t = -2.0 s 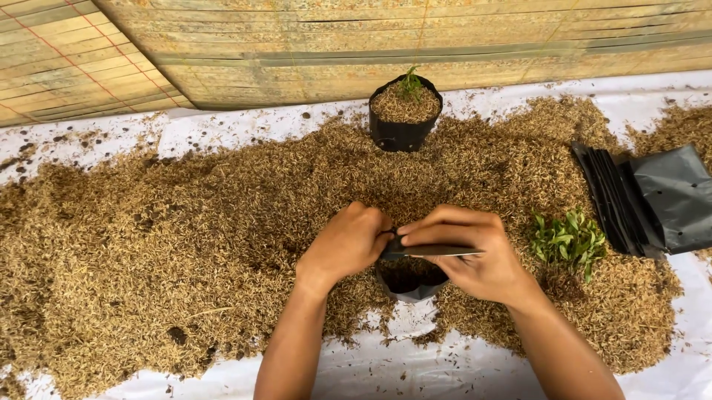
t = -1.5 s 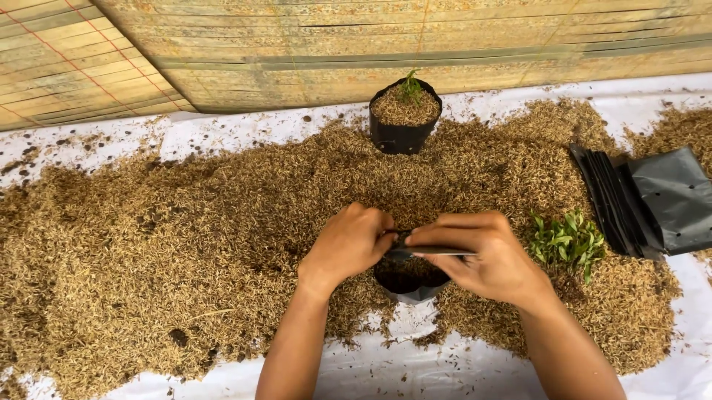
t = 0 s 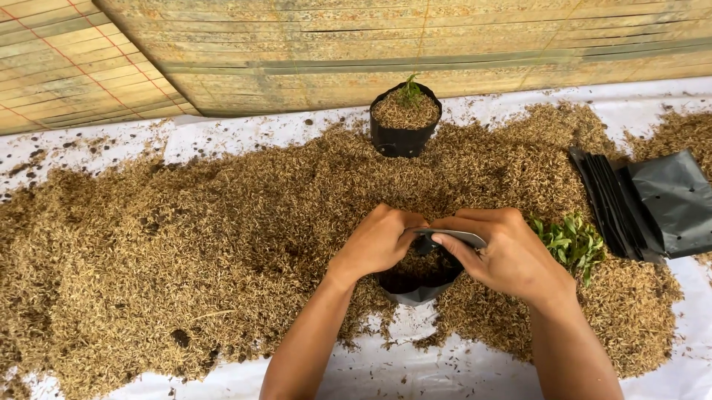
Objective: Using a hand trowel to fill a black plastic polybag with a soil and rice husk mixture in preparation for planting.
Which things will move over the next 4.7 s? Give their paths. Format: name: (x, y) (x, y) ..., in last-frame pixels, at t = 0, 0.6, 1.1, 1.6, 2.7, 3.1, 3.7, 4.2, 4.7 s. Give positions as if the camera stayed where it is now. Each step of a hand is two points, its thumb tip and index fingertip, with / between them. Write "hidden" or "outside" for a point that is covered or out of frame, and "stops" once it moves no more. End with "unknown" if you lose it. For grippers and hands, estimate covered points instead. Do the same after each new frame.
dark grey hand trowel: (441, 237) (443, 239) (447, 240) (455, 239) (444, 251) (439, 252) (438, 257) (433, 250) (427, 246)
left hand: (415, 240)/(431, 231) (423, 242)/(443, 232) (427, 246)/(446, 235) (431, 246)/(451, 233) (417, 248)/(436, 240) (405, 236)/(422, 237) (409, 236)/(422, 240) (410, 233)/(404, 253) (406, 232)/(413, 230)
right hand: (438, 238)/(436, 239) (438, 240)/(436, 238) (443, 244)/(440, 241) (447, 245)/(446, 242) (434, 262)/(431, 242) (427, 261)/(423, 243) (427, 256)/(425, 254) (425, 255)/(421, 240) (422, 247)/(416, 245)

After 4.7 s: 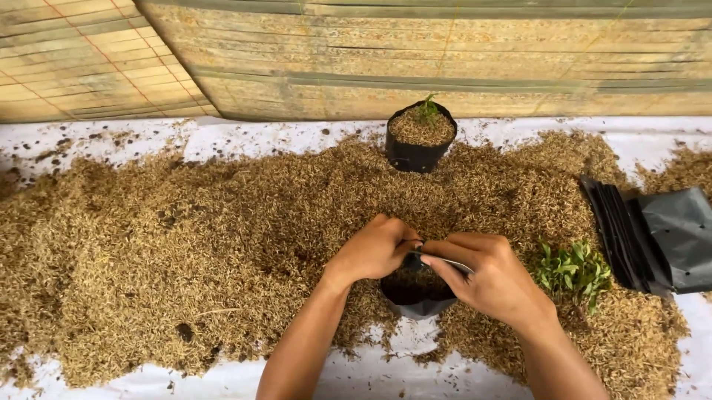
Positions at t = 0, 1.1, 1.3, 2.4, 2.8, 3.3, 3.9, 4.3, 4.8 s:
dark grey hand trowel: (434, 260) (451, 248) (458, 252) (440, 266) (418, 275) (421, 245) (458, 189) (424, 201) (447, 208)
left hand: (412, 244)/(419, 243) (429, 252)/(443, 243) (426, 260)/(439, 248) (399, 253)/(402, 263) (399, 250)/(387, 267) (387, 251)/(393, 260) (371, 234)/(369, 226) (368, 237)/(362, 227) (371, 231)/(375, 217)
right hand: (429, 260)/(422, 258) (444, 250)/(444, 247) (450, 257)/(450, 252) (430, 272)/(429, 265) (408, 282)/(402, 267) (413, 252)/(397, 249) (476, 188)/(476, 193) (432, 194)/(429, 192) (462, 201)/(454, 200)

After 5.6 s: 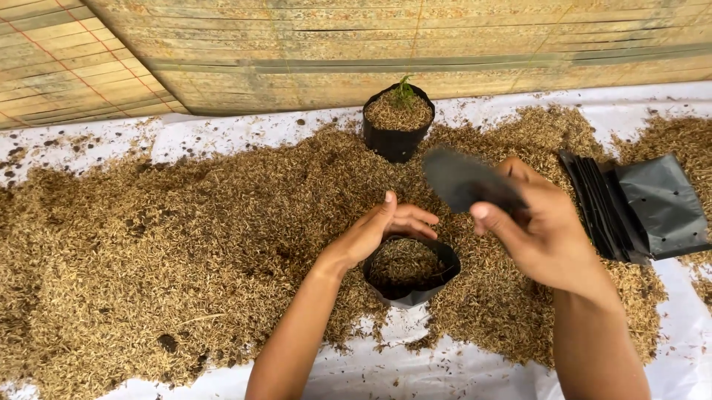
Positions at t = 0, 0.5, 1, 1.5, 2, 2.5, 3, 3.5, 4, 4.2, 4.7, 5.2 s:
dark grey hand trowel: (476, 187) (419, 236) (414, 248) (417, 247) (417, 247) (432, 240) (432, 253) (441, 243) (436, 255) (425, 259) (416, 257) (422, 262)
left hand: (390, 195)/(437, 222) (385, 186)/(436, 221) (389, 186)/(435, 219) (386, 185)/(437, 224) (398, 189)/(441, 223) (400, 189)/(443, 218) (404, 190)/(445, 226) (411, 196)/(445, 232) (406, 195)/(453, 235) (399, 192)/(450, 231) stops
right hand: (476, 216)/(475, 221) (406, 239)/(398, 237) (404, 251)/(393, 250) (408, 248)/(396, 249) (407, 244)/(394, 246) (418, 237)/(411, 237) (414, 250)/(409, 252) (426, 243)/(422, 239) (424, 255)/(419, 253) (410, 261)/(403, 261) (399, 259)/(394, 255) (408, 264)/(403, 266)

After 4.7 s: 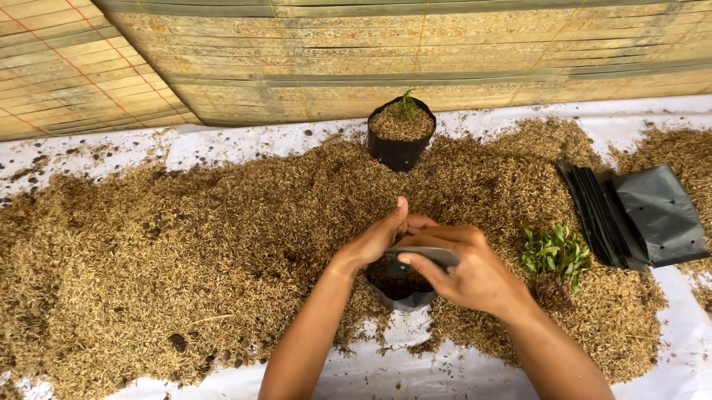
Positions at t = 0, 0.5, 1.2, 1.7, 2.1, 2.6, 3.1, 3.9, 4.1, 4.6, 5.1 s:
dark grey hand trowel: (417, 256) (423, 261) (433, 243) (436, 246) (426, 251) (422, 243) (441, 182) (421, 189) (433, 193) (452, 239) (461, 228)
left hand: (403, 197)/(448, 236) (400, 194)/(451, 236) (413, 194)/(459, 230) (408, 198)/(456, 235) (412, 199)/(453, 242) (381, 182)/(429, 211) (358, 192)/(363, 198) (358, 200)/(366, 203) (370, 195)/(379, 199) (395, 196)/(403, 206) (398, 229)/(399, 232)
right hand: (401, 257)/(396, 254) (410, 263)/(405, 265) (422, 247)/(419, 242) (422, 251)/(415, 249) (413, 257)/(407, 247) (413, 243)/(400, 245) (459, 181)/(460, 187) (427, 184)/(423, 177) (443, 191)/(436, 182) (462, 234)/(441, 221) (484, 235)/(467, 218)

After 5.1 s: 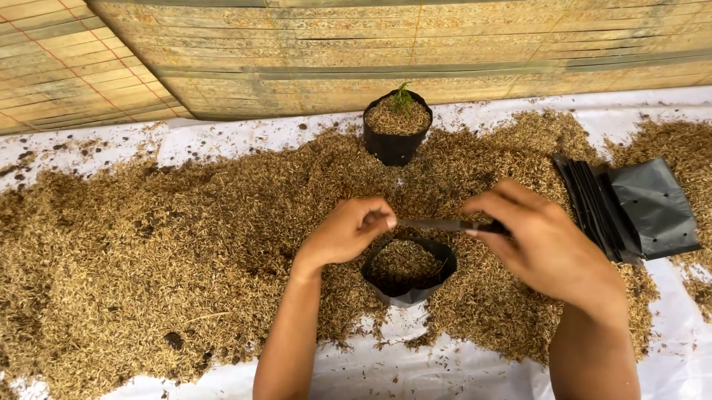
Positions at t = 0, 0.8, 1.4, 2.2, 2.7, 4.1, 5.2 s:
dark grey hand trowel: (456, 226) (414, 254) (423, 259) (433, 241) (440, 247) (449, 245) (440, 243)
left hand: (393, 226)/(394, 230) (388, 255)/(389, 246) (380, 256)/(380, 252) (385, 248)/(389, 241) (409, 239)/(418, 231) (416, 244)/(429, 235) (416, 250)/(429, 240)
right hand: (479, 233)/(462, 215) (407, 256)/(396, 256) (412, 259)/(402, 255) (420, 238)/(416, 239) (423, 246)/(427, 251) (436, 252)/(438, 252) (428, 244)/(433, 245)

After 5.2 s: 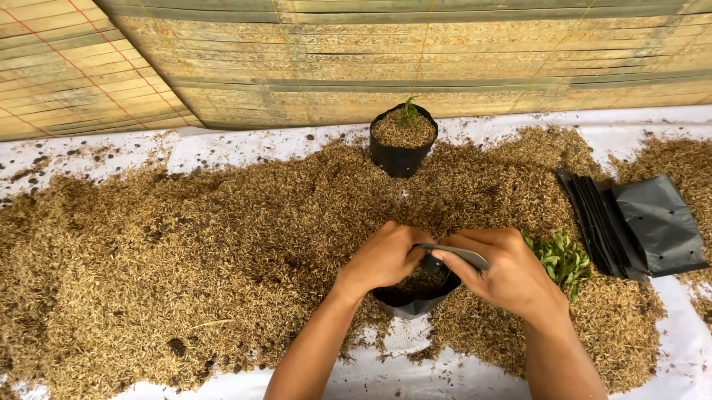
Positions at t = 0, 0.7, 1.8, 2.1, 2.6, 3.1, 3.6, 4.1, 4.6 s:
dark grey hand trowel: (446, 254) (432, 267) (449, 213) (410, 212) (407, 211) (450, 236) (443, 269) (448, 262) (471, 227)
left hand: (421, 260)/(434, 251) (409, 249)/(410, 266) (356, 230)/(359, 227) (354, 254)/(354, 232) (356, 241)/(359, 222) (366, 229)/(365, 230) (376, 235)/(372, 234) (381, 242)/(374, 236) (364, 243)/(363, 243)
right hand: (434, 255)/(439, 256) (422, 281)/(420, 282) (466, 202)/(469, 202) (417, 209)/(424, 207) (417, 204)/(421, 209) (462, 230)/(457, 225) (456, 263)/(452, 254) (468, 252)/(474, 258) (488, 221)/(492, 230)

